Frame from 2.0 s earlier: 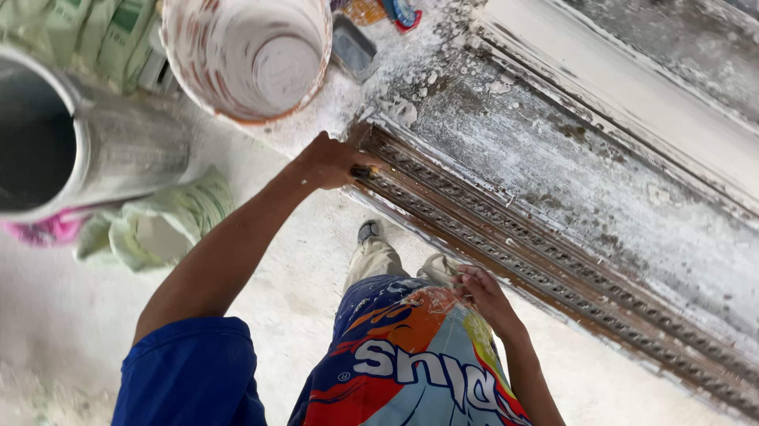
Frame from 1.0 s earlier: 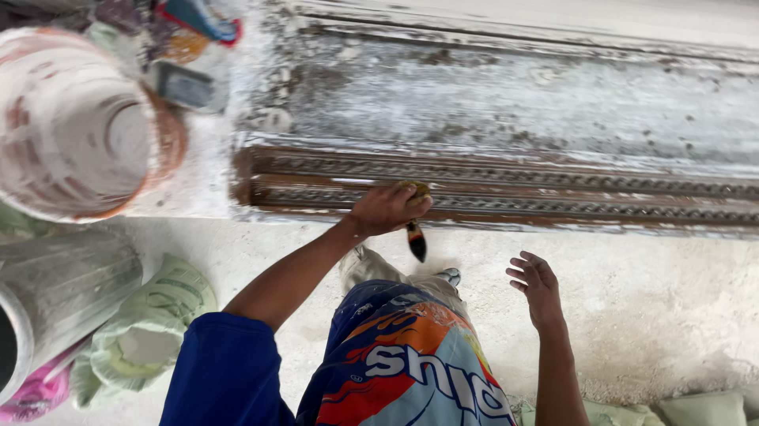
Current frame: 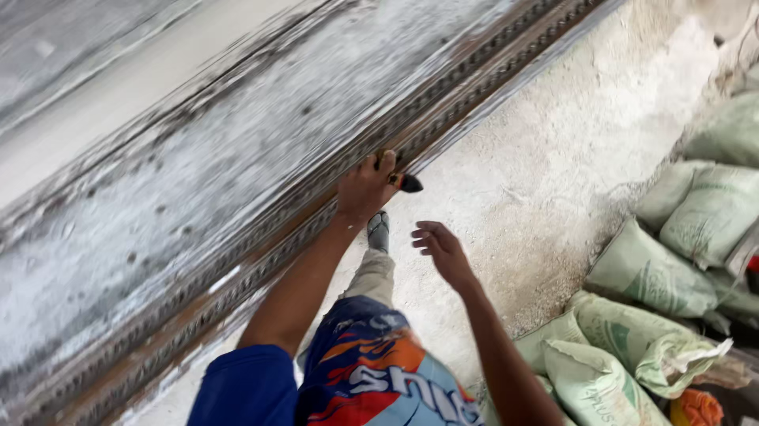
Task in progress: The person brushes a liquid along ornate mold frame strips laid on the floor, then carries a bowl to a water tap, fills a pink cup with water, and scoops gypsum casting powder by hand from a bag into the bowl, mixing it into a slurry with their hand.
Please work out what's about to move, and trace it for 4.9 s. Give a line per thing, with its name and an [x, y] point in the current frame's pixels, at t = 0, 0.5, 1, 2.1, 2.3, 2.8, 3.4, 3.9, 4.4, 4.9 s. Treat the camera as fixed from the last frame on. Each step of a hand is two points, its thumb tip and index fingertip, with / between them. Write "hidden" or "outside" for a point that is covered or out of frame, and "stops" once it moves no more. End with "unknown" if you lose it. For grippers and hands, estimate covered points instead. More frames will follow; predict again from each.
black-handled paintbrush: [400, 179] [516, 73] outside outside [536, 39] [380, 165] [162, 324] outside outside outside
left hand: [393, 185]/[389, 154] [514, 79]/[516, 49] outside [587, 9]/[580, 3] [542, 46]/[535, 46] [380, 175]/[380, 168] [151, 346]/[168, 330] outside outside outside
right hand: [427, 234]/[419, 227] [556, 135]/[544, 131] [615, 66]/[598, 69] [618, 54]/[600, 58] [597, 63]/[581, 67] [458, 150]/[449, 151] [246, 288]/[244, 291] [93, 369]/[98, 362] outside outside

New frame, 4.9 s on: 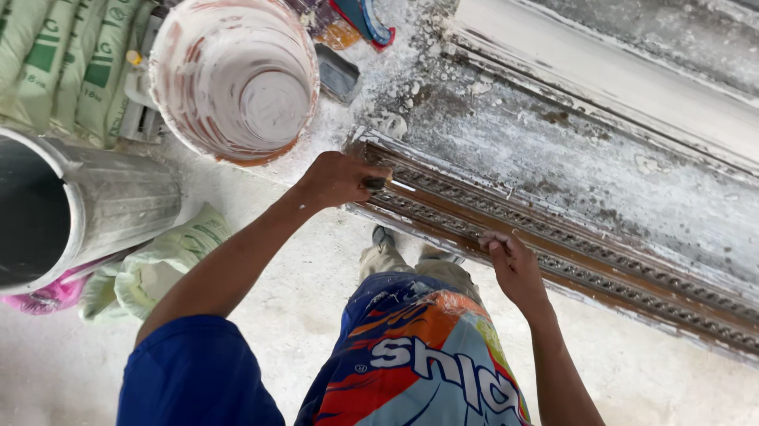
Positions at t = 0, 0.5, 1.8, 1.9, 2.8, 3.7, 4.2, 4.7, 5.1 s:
black-handled paintbrush: [374, 182] [399, 146] outside outside outside outside outside outside outside
left hand: [368, 190]/[389, 174] [382, 169]/[389, 159] outside outside outside outside outside outside outside
right hand: [493, 244]/[485, 236] [521, 276]/[516, 268] [743, 425]/[744, 412] [756, 423]/[756, 411] outside outside outside outside outside

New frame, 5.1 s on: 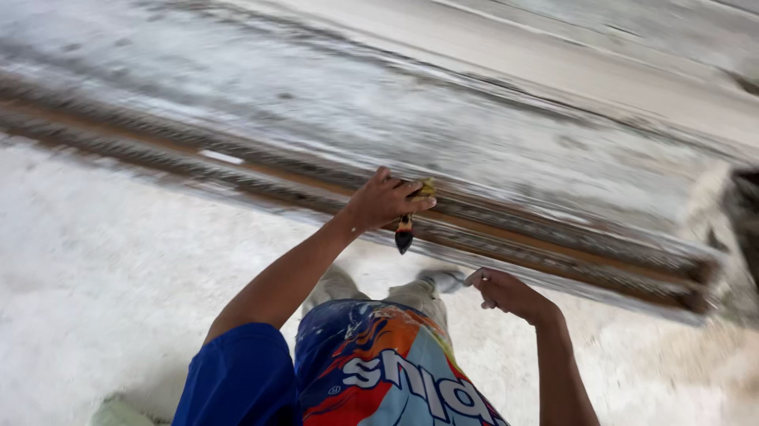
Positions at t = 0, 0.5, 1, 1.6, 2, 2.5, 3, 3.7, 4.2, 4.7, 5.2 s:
black-handled paintbrush: [406, 222] [202, 166] [9, 129] outside outside outside outside [135, 122] [318, 203] [484, 229] [643, 277]
left hand: [410, 202]/[437, 200] [209, 145]/[226, 138] [16, 104]/[35, 100] outside outside outside outside [130, 137]/[142, 125] [322, 188]/[339, 181] [476, 232]/[503, 224] [634, 272]/[670, 262]
right hand: [477, 279]/[468, 284] [276, 179]/[276, 176] [56, 104]/[54, 98] outside outside outside outside [152, 236]/[156, 228] [288, 271]/[293, 263] [438, 293]/[441, 283] [562, 308]/[558, 299]

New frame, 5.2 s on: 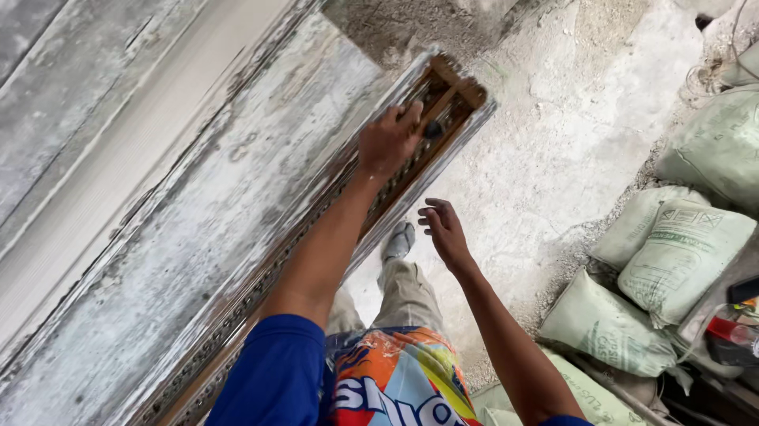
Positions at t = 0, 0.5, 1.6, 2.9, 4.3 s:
black-handled paintbrush: [427, 127] [455, 84] [207, 389] outside outside
left hand: [421, 128]/[421, 96] [470, 87]/[469, 59] [226, 354]/[212, 340] outside outside
right hand: [428, 207]/[425, 197] [447, 198]/[438, 193] [300, 304]/[285, 305] outside outside

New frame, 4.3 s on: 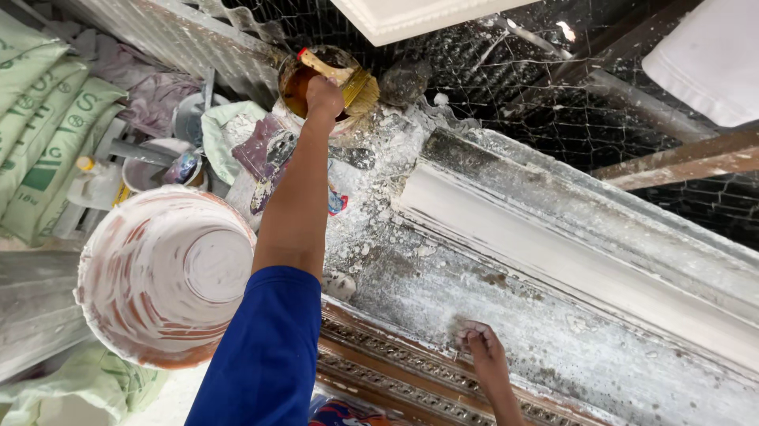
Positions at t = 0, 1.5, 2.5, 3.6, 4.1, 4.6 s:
black-handled paintbrush: [338, 77] [351, 89] stops
long ornate mold strip: [451, 379] outside [625, 401] [575, 371] [588, 382] [553, 370]
left hand: [336, 65]/[334, 71] [426, 321]/[429, 318] [425, 236]/[425, 233] [471, 271]/[471, 271] [467, 281]/[479, 262] [246, 260]/[241, 241]
right hand: [467, 321]/[458, 315] [570, 364]/[554, 377] [582, 310]/[581, 311] [602, 331]/[612, 317] [545, 327]/[550, 311] [413, 289]/[415, 270]

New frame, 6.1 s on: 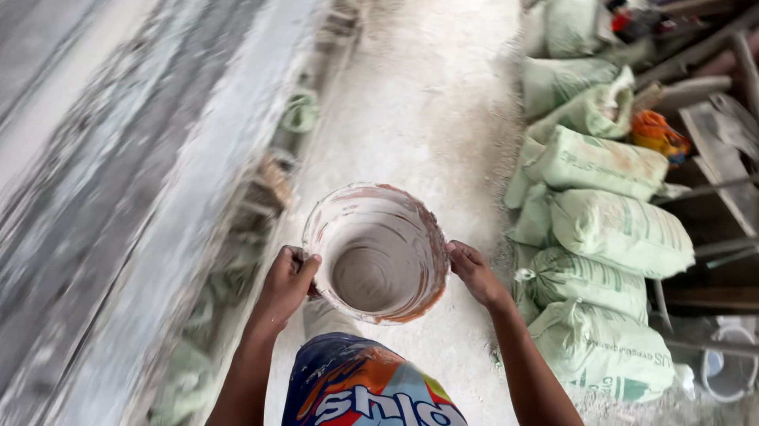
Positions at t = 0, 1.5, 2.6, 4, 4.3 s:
plaster-coated orange bucket (mixing bowl): [375, 253] outside outside outside outside
left hand: [318, 256]/[310, 263] outside outside outside outside
right hand: [450, 246]/[437, 256] outside outside outside outside

